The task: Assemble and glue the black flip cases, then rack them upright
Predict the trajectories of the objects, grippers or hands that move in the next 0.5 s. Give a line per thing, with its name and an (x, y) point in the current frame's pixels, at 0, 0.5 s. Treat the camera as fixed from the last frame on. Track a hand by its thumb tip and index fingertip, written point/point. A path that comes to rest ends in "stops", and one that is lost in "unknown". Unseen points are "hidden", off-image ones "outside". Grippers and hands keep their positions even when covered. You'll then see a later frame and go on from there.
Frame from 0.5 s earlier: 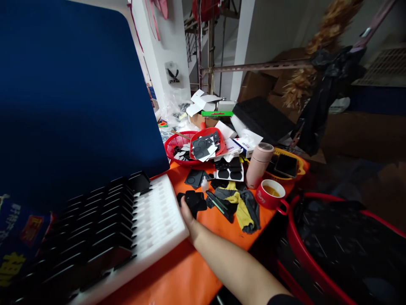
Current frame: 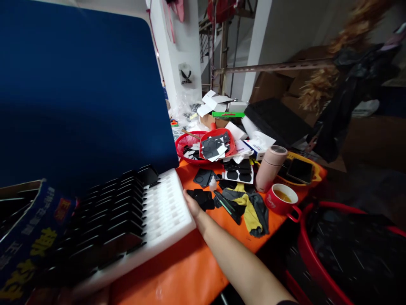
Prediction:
white foam rack with black cases: (132, 220) (149, 215)
right hand: (187, 189)/(175, 201) (178, 193)/(177, 190)

